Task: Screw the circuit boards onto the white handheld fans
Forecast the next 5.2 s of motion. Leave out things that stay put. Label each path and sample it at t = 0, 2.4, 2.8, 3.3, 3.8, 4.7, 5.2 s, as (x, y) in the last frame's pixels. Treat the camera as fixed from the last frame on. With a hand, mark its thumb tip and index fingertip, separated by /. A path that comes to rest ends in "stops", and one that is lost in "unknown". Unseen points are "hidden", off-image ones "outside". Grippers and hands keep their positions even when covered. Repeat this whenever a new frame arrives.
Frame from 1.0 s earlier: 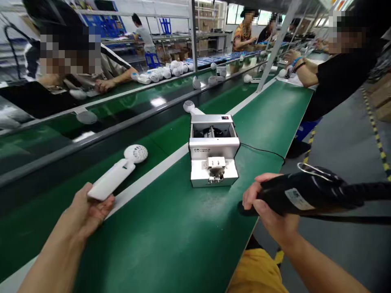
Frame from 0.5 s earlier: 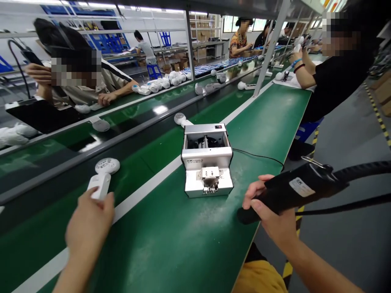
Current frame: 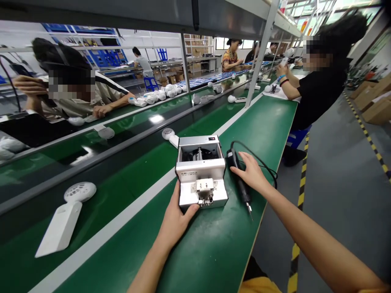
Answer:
black electric screwdriver: (239, 177) (234, 207) stops
silver screw feeder machine: (201, 171) (204, 158) (207, 157) (210, 147) (209, 148) stops
left hand: (195, 200)/(178, 179) (167, 153)/(180, 144) (184, 184)/(187, 176) (217, 192)/(212, 173) (213, 196)/(215, 176) (222, 179)/(223, 181) (222, 179)/(224, 181)
right hand: (232, 167)/(236, 156) (214, 160)/(210, 152) (214, 159)/(210, 154) (224, 145)/(218, 154) (225, 147)/(214, 153) (223, 146)/(214, 153) (221, 152)/(222, 158)

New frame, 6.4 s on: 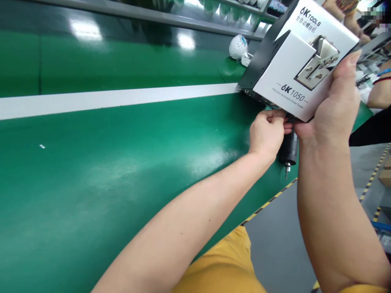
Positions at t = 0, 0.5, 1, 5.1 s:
silver screw feeder machine: (299, 61) (299, 62) (301, 70) (279, 85)
left hand: (281, 113)/(285, 115) (278, 115)/(281, 113) (283, 123)/(285, 106) (261, 101)/(239, 76)
right hand: (356, 53)/(330, 56) (355, 55)/(333, 67) (351, 58)/(328, 73) unknown

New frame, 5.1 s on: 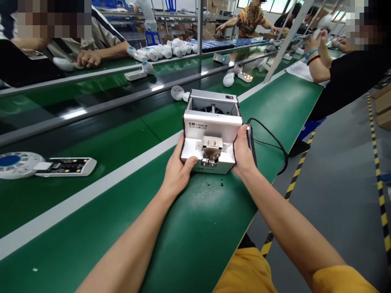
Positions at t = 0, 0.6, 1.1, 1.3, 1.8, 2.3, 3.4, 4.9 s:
black electric screwdriver: (251, 145) (251, 145) (251, 145) (251, 145) (251, 145) (251, 145) (257, 152) (277, 133)
white handheld fan with circuit board: (181, 95) (181, 95) (181, 95) (181, 95) (181, 95) (181, 95) (181, 95) (183, 206)
left hand: (200, 153)/(184, 131) (202, 155)/(190, 132) (208, 239)/(213, 237) (259, 269)/(265, 275) (240, 224)/(236, 211) unknown

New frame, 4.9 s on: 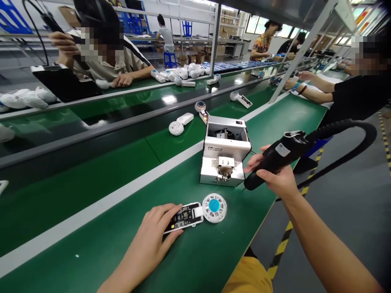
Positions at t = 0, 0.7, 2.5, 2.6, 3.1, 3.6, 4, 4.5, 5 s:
black electric screwdriver: (276, 159) (314, 145) hidden (251, 170) (303, 158) (273, 147) (256, 169) (245, 167) (251, 161)
white handheld fan with circuit board: (195, 214) (212, 206) (211, 206) (211, 206) (212, 206) (218, 204) (217, 206) (215, 206) (218, 204)
left hand: (179, 226)/(183, 207) (195, 205)/(194, 184) (151, 134)/(148, 132) (154, 147)/(152, 144) (197, 218)/(201, 204) (201, 217)/(206, 204) (201, 217)/(209, 206) stops
right hand: (256, 170)/(262, 151) (273, 150)/(286, 137) unknown

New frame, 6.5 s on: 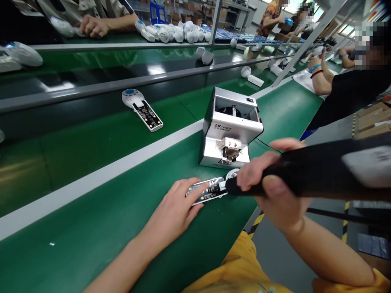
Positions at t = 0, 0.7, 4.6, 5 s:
black electric screwdriver: (315, 171) (287, 152) (329, 167) (368, 155)
white handheld fan with circuit board: (143, 110) (143, 110) (108, 182) (217, 190)
left hand: (198, 201)/(206, 185) (197, 203)/(193, 179) (103, 204)/(96, 183) (193, 203)/(199, 182)
right hand: (264, 174)/(275, 145) (227, 166)/(239, 145) (289, 167)/(297, 155) (322, 150)/(333, 138)

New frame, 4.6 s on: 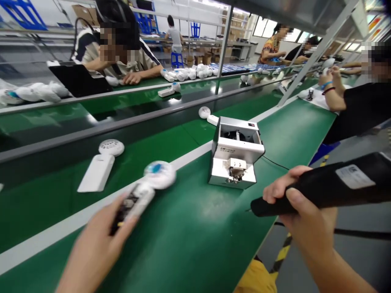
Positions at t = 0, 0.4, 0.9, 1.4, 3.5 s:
black electric screwdriver: (324, 187) (351, 177) (335, 148) (298, 167) hidden
white handheld fan with circuit board: (142, 195) (226, 207) (228, 204) (225, 206) (221, 207)
left hand: (131, 216)/(126, 198) (205, 222)/(210, 200) (210, 217)/(215, 197) (213, 219)/(216, 200) (215, 220)/(217, 201)
right hand: (288, 186)/(295, 175) (310, 172)/(321, 161) (271, 148)/(287, 142) (249, 177)/(258, 164) unknown

